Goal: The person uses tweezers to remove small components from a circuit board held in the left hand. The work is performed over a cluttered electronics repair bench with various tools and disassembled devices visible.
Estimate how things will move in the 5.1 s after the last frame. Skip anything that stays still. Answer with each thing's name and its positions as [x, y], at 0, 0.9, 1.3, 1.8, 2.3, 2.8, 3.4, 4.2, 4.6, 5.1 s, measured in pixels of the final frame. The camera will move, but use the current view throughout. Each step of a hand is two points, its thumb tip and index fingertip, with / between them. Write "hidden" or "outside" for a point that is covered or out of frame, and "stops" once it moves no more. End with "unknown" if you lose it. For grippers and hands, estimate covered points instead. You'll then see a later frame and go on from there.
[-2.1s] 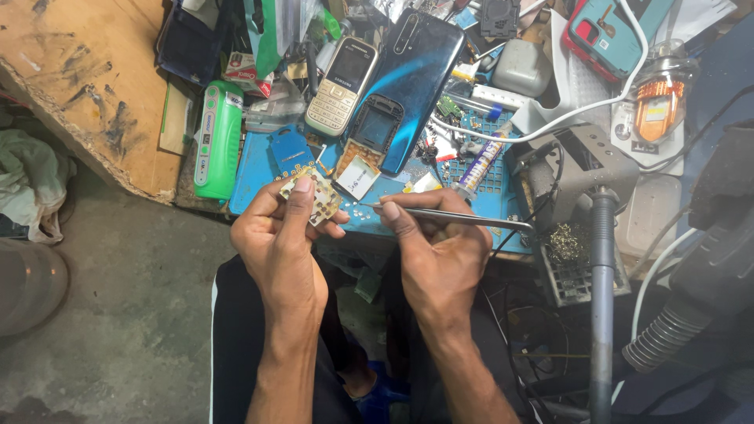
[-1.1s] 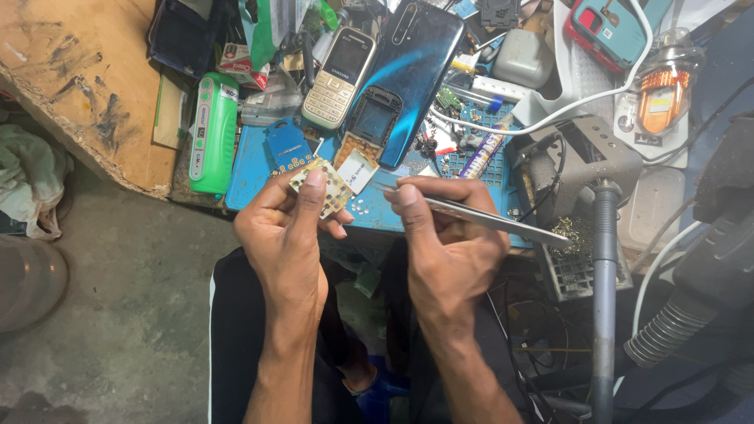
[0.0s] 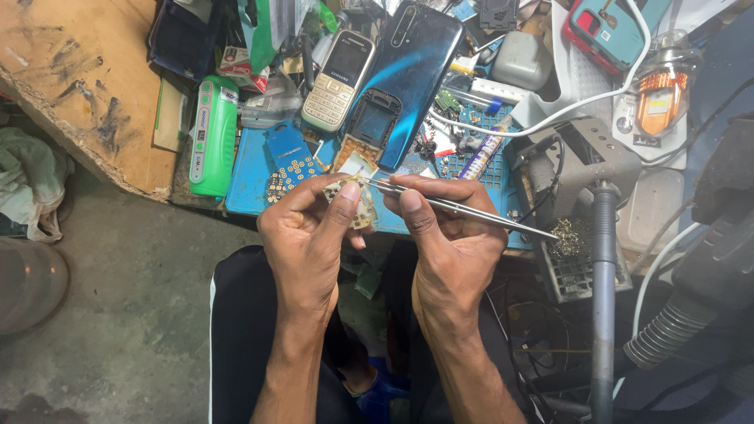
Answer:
metal tweezers: [462, 208] [458, 214] [459, 212] [457, 213] [455, 215] [463, 212] [470, 211] [433, 216] [470, 205] [454, 203]
small white keypad circuit sheet with round contacts: [350, 204] [345, 203] [344, 203] [345, 203] [346, 204] [353, 209] [309, 198] [315, 195] [345, 202] [372, 210]
left hand: [356, 187]/[356, 177] [348, 189]/[359, 187] [351, 191]/[356, 181] [354, 193]/[359, 185] [353, 192]/[358, 183] [353, 191]/[371, 193] [303, 176]/[324, 183] [318, 176]/[324, 167] [359, 189]/[331, 154] [384, 208]/[346, 154]
right hand: [408, 192]/[418, 186] [399, 199]/[413, 195] [403, 198]/[416, 192] [402, 201]/[412, 192] [393, 202]/[409, 194] [407, 200]/[421, 198] [403, 198]/[414, 194] [384, 204]/[390, 196] [420, 189]/[429, 181] [409, 196]/[418, 188]

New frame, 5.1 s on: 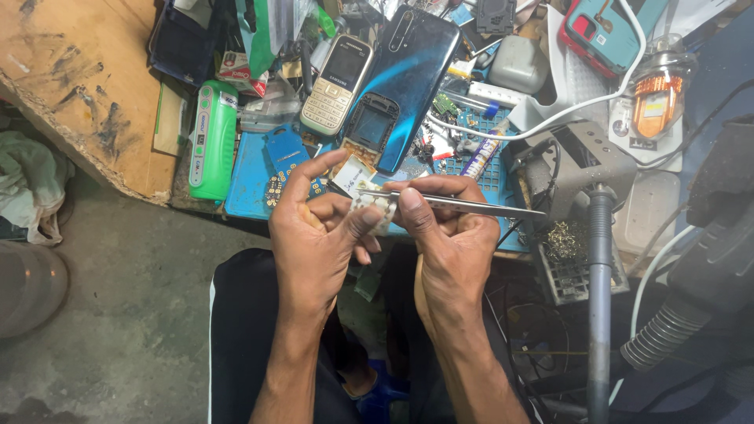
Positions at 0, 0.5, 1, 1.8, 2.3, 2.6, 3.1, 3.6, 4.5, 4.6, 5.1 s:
metal tweezers: [454, 201] [471, 203] [470, 211] [462, 211] [458, 210] [457, 211] [464, 208] [461, 214] [443, 211] [443, 210] [455, 213]
small white keypad circuit sheet with round contacts: [372, 208] [358, 195] [349, 191] [346, 196] [343, 199] [343, 200] [349, 199] [326, 191] stops
left hand: [384, 206]/[346, 153] [371, 196]/[374, 183] [360, 192]/[371, 181] [361, 191]/[368, 186] [360, 191]/[365, 187] [362, 192]/[366, 189] [361, 191]/[371, 192] [335, 180]/[349, 185] [333, 180]/[332, 169] stops
right hand: [409, 195]/[418, 187] [433, 189]/[440, 181] [416, 195]/[430, 187] [409, 199]/[423, 191] [406, 200]/[418, 192] [404, 201]/[416, 193] [417, 196]/[424, 192] [399, 197]/[410, 195] [393, 202]/[403, 201] [392, 201]/[404, 200] [398, 198]/[408, 202]

